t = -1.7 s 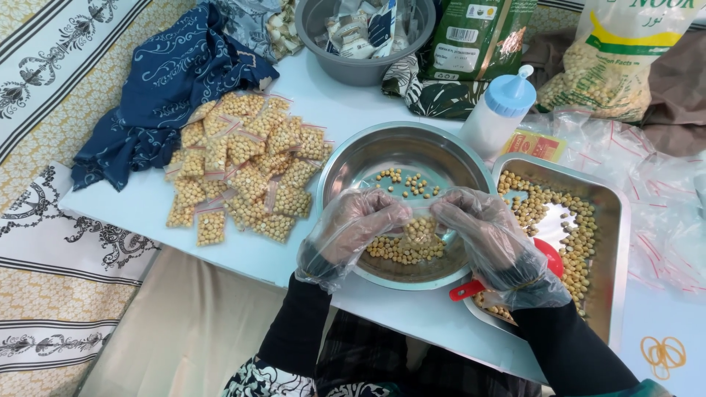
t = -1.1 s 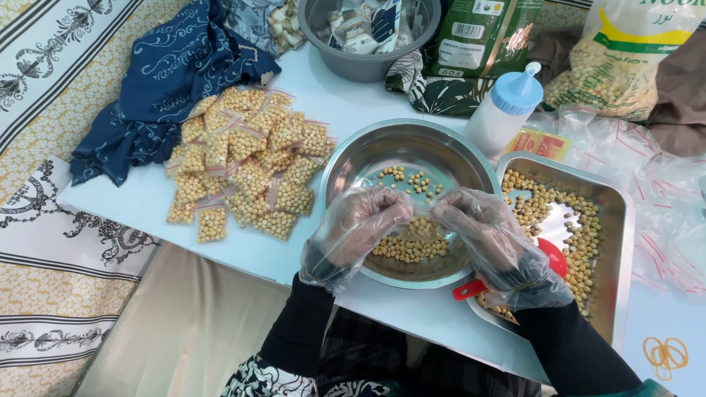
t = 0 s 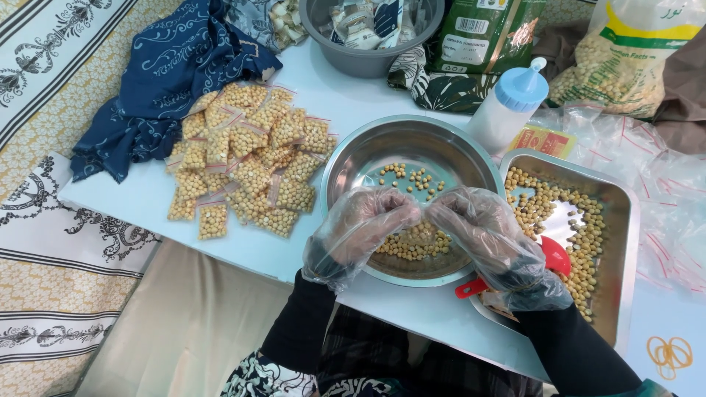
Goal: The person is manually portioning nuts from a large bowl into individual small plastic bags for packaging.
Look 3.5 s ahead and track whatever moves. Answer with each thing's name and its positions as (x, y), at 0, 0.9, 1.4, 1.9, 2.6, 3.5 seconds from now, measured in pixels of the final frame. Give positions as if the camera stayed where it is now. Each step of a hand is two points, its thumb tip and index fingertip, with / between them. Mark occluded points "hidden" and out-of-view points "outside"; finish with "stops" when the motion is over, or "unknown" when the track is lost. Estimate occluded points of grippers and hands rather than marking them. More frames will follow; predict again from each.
small zip bag of chickpeas: (421, 228) (423, 227) (425, 205) (428, 205) (416, 193) (430, 195)
left hand: (418, 211)/(415, 224) (418, 210)/(418, 216) (429, 228)/(422, 176) (427, 247)/(422, 181) (416, 210)/(414, 203) (415, 206)/(410, 228)
right hand: (435, 218)/(431, 220) (432, 206)/(428, 210) (417, 204)/(418, 208) (435, 212)/(431, 223) (429, 212)/(423, 199) (420, 206)/(424, 212)

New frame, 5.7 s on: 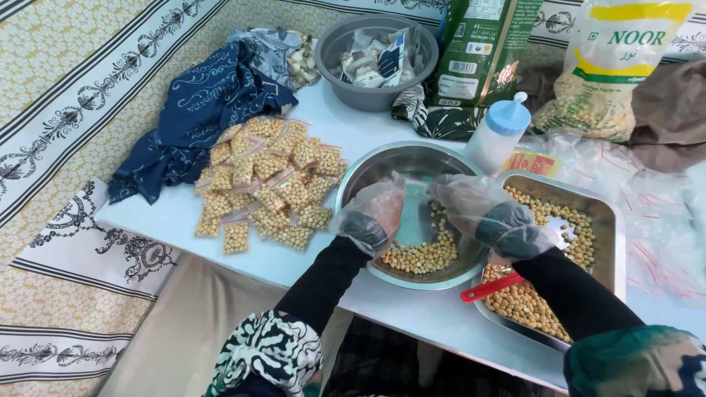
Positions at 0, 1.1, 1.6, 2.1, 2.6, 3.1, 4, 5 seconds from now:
small clear zip bag: hidden hidden hidden outside (549, 225) (464, 231) (433, 227) (426, 229)
left hand: (388, 207)/(393, 190) (654, 286)/(679, 276) (660, 236)/(651, 240) (694, 260)/outside (581, 249)/(573, 190) (492, 244)/(465, 204) (444, 231)/(428, 202) (442, 228)/(422, 198)
right hand: (445, 206)/(434, 201) outside/(704, 259) outside outside (561, 235)/(558, 251) (479, 232)/(472, 243) (446, 222)/(446, 226) (435, 220)/(438, 229)

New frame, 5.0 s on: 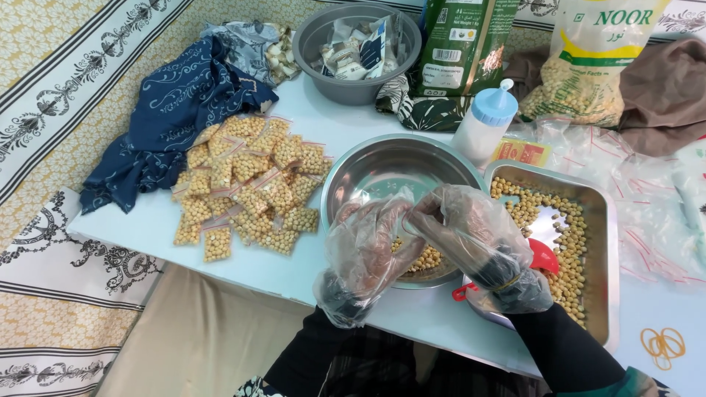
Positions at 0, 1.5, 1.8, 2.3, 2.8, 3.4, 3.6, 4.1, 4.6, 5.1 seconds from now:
small clear zip bag: (405, 222) (399, 237) (394, 238) (391, 239) (389, 240) stops
left hand: (421, 220)/(399, 189) (415, 250)/(394, 226) (404, 253)/(398, 218) (407, 253)/(388, 224) (405, 250)/(388, 224) (405, 254)/(386, 227) (402, 256)/(386, 226) stops
right hand: (413, 212)/(418, 221) (421, 238)/(414, 222) (402, 240)/(389, 222) (404, 262)/(397, 226) (409, 238)/(407, 236) (406, 203)/(400, 197) (391, 204)/(381, 185) (407, 270)/(408, 260) (419, 241)/(412, 238) (411, 221)/(412, 210)

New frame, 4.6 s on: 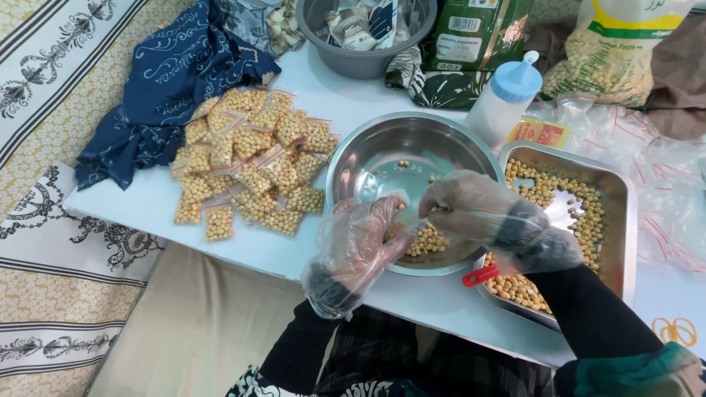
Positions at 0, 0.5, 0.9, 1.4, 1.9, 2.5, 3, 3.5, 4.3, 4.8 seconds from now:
small clear zip bag: (397, 225) (396, 224) (394, 222) (393, 225) (394, 224) (388, 226) (411, 230) (418, 239) (429, 236) (432, 232)
left hand: (413, 240)/(400, 204) (409, 239)/(396, 204) (406, 238)/(394, 204) (409, 240)/(395, 205) (411, 238)/(394, 199) (401, 238)/(389, 209) (417, 245)/(415, 214) (407, 263)/(431, 220) (443, 262)/(435, 224) (435, 249)/(439, 214)
right hand: (429, 220)/(421, 217) (421, 199)/(422, 187) (391, 243)/(404, 224) (423, 219)/(422, 214) (418, 201)/(406, 198) (396, 252)/(409, 229) (420, 246)/(436, 236) (436, 238)/(449, 228) (423, 235)/(428, 232) (453, 216)/(450, 205)

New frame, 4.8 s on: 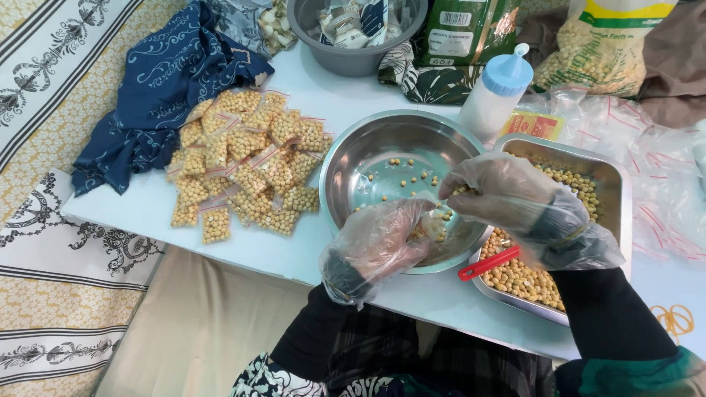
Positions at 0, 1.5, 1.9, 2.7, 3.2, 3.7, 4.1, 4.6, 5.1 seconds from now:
small clear zip bag: (426, 225) (410, 222) (411, 221) (423, 198) (422, 192) stops
left hand: (429, 242)/(433, 207) (417, 241)/(413, 200) (424, 242)/(417, 210) (432, 220)/(431, 195) (442, 213)/(424, 185) (437, 219)/(423, 176) (436, 212)/(416, 169) (429, 204)/(419, 182) (423, 202)/(415, 193)
right hand: (447, 208)/(444, 199) (433, 209)/(429, 207) (437, 224)/(423, 212) (436, 191)/(438, 180) (410, 212)/(417, 195) (411, 205)/(418, 190) (406, 209)/(415, 195) (420, 199)/(422, 192) (423, 205)/(423, 199)

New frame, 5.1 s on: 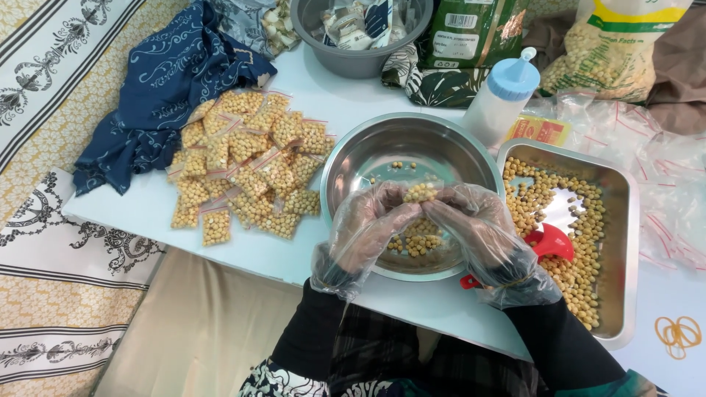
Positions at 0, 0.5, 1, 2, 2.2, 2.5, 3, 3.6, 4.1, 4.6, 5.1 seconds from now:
left hand: (425, 208)/(417, 199) (422, 206)/(418, 196) (420, 205)/(415, 200) (423, 210)/(408, 212) (423, 210)/(416, 208) (419, 203)/(417, 197) (412, 198)/(411, 197) (411, 195)/(410, 188) (409, 196)/(407, 194) (411, 199)/(412, 195) (413, 198)/(415, 198)
right hand: (425, 211)/(425, 204) (424, 204)/(425, 197) (430, 201)/(429, 200) (435, 205)/(426, 207) (433, 209)/(424, 213) (433, 195)/(431, 198) (431, 192)/(428, 181) (432, 200)/(430, 193) (424, 201)/(428, 189) (428, 198)/(428, 196) (432, 199)/(433, 199)

